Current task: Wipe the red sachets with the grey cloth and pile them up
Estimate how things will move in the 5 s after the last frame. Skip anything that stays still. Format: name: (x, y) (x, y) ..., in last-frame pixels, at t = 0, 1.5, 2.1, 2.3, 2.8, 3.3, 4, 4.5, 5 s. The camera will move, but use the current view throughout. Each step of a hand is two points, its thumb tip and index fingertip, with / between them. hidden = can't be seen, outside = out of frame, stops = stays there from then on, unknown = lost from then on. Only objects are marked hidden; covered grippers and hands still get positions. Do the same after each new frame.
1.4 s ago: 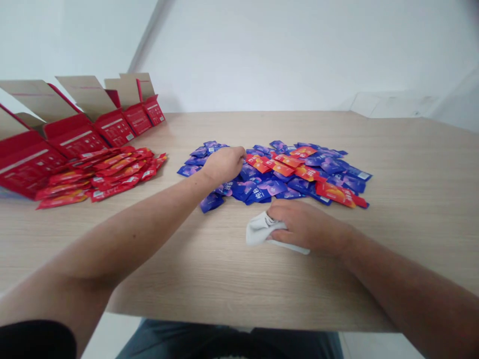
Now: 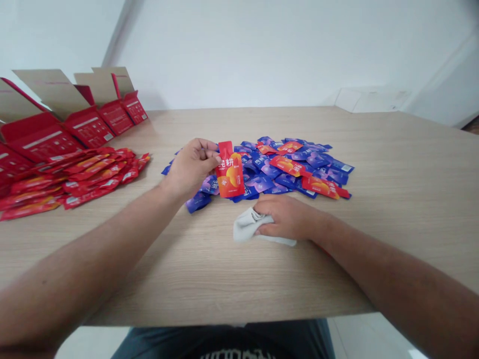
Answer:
red sachet: (230, 172) (246, 224) (247, 231) (245, 222) (245, 224) (246, 230) stops
grey cloth: (251, 225) (268, 221) (252, 216) (244, 238) (246, 232) (252, 211) (250, 220) (252, 215) (248, 225)
left hand: (223, 160)/(216, 148) (243, 206)/(236, 211) stops
right hand: (255, 233)/(256, 224) (258, 220)/(265, 214) (260, 220)/(260, 217) (258, 231)/(255, 229) (258, 226)/(258, 224) (259, 221)/(261, 217) (259, 224)/(262, 221) (259, 223)/(262, 220) (257, 228)/(261, 225)

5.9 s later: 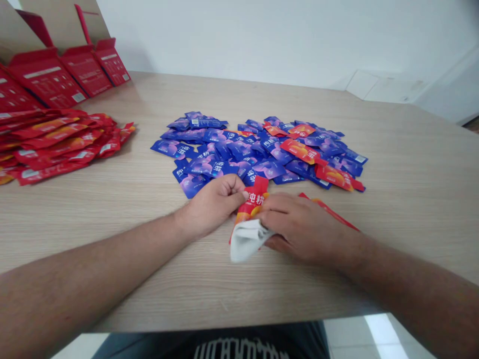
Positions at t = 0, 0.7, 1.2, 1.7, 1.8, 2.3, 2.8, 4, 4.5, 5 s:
grey cloth: (248, 239) (258, 203) (252, 220) (250, 239) (254, 220) (259, 204) (258, 203) (261, 197) (254, 218) (253, 226)
right hand: (262, 229)/(266, 227) (265, 216)/(271, 210) (263, 225)/(268, 220) (263, 229)/(266, 225) (264, 222)/(268, 216) (266, 214)/(272, 208) (272, 209)/(272, 207) (270, 207)/(273, 205) (269, 216)/(271, 215) (268, 218)/(270, 217)

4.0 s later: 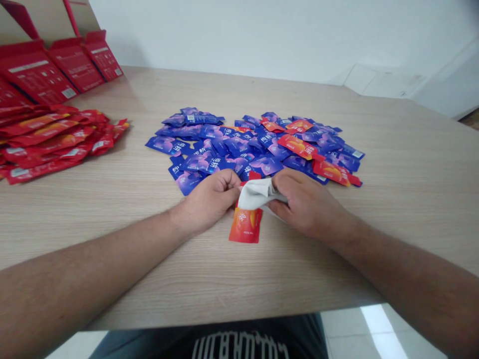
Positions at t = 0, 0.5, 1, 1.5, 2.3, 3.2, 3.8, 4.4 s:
grey cloth: (258, 193) (251, 214) (250, 222) (259, 194) (258, 196) (251, 224) (250, 219) (262, 186)
right hand: (268, 203)/(271, 201) (266, 212)/(268, 211) (265, 214)/(268, 213) (266, 204)/(272, 201) (265, 207)/(270, 204) (265, 217)/(268, 215) (265, 216)/(265, 213) (268, 199)/(274, 196)

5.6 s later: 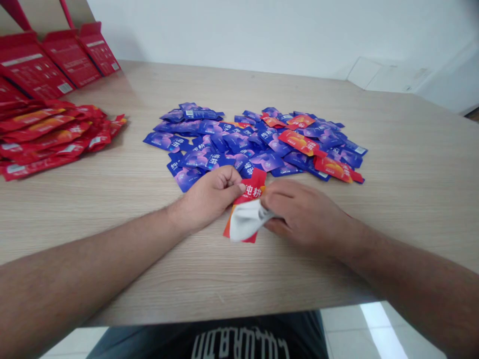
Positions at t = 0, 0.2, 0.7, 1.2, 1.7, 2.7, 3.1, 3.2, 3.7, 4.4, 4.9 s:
red sachet: (245, 203) (246, 211) (245, 209) (244, 204) (244, 203) (230, 214) (251, 200) (252, 203) (255, 207) (250, 206) (251, 207)
grey cloth: (249, 218) (255, 194) (252, 202) (246, 224) (244, 232) (276, 204) (284, 193) (284, 194) (289, 182) (255, 203) (259, 198)
left hand: (248, 187)/(240, 190) (249, 187)/(240, 191) (249, 187)/(240, 191) (248, 186)/(240, 190) (248, 187)/(240, 190) (259, 195)/(261, 207) (251, 182)/(244, 195) (252, 186)/(244, 197) (251, 197)/(241, 202) (254, 198)/(243, 200) (255, 198)/(244, 201)
right hand: (263, 215)/(265, 212) (264, 205)/(270, 201) (263, 208)/(269, 206) (261, 220)/(264, 219) (260, 224)/(262, 222) (270, 218)/(258, 191) (270, 189)/(266, 177) (270, 191)/(265, 179) (278, 178)/(283, 170) (266, 205)/(275, 203) (267, 201)/(278, 198)

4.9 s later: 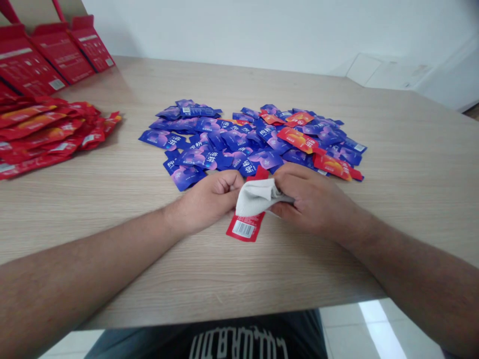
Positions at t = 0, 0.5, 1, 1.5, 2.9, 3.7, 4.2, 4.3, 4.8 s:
red sachet: (249, 205) (251, 196) (249, 192) (250, 192) (251, 192) (249, 196) stops
grey cloth: (257, 196) (257, 192) (249, 206) (239, 242) (248, 212) (253, 205) (266, 178) (265, 179) (257, 194)
left hand: (253, 196)/(242, 200) (249, 188)/(240, 192) (250, 185)/(239, 190) (247, 185)/(238, 190) (247, 186)/(239, 191) stops
right hand: (266, 200)/(276, 196) (264, 205)/(269, 200) (260, 213)/(262, 209) (258, 227)/(254, 224) (261, 214)/(261, 208) (264, 205)/(268, 201) (267, 190)/(276, 188) (266, 190)/(277, 188) (264, 201)/(274, 198)

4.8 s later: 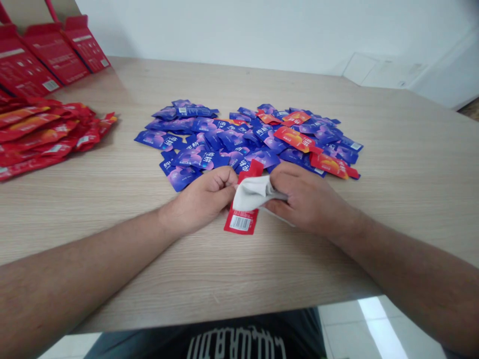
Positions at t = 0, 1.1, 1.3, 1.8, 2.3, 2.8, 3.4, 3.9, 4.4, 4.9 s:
grey cloth: (254, 193) (258, 186) (245, 218) (241, 244) (243, 228) (250, 200) (247, 214) (256, 189) (267, 174) (257, 185)
right hand: (261, 201)/(271, 198) (267, 194)/(266, 191) (263, 214)/(259, 212) (261, 225)/(251, 223) (260, 220)/(250, 215) (262, 208)/(255, 200) (263, 205)/(260, 201) (266, 191)/(268, 186) (267, 183)/(274, 179) (264, 197)/(267, 192)

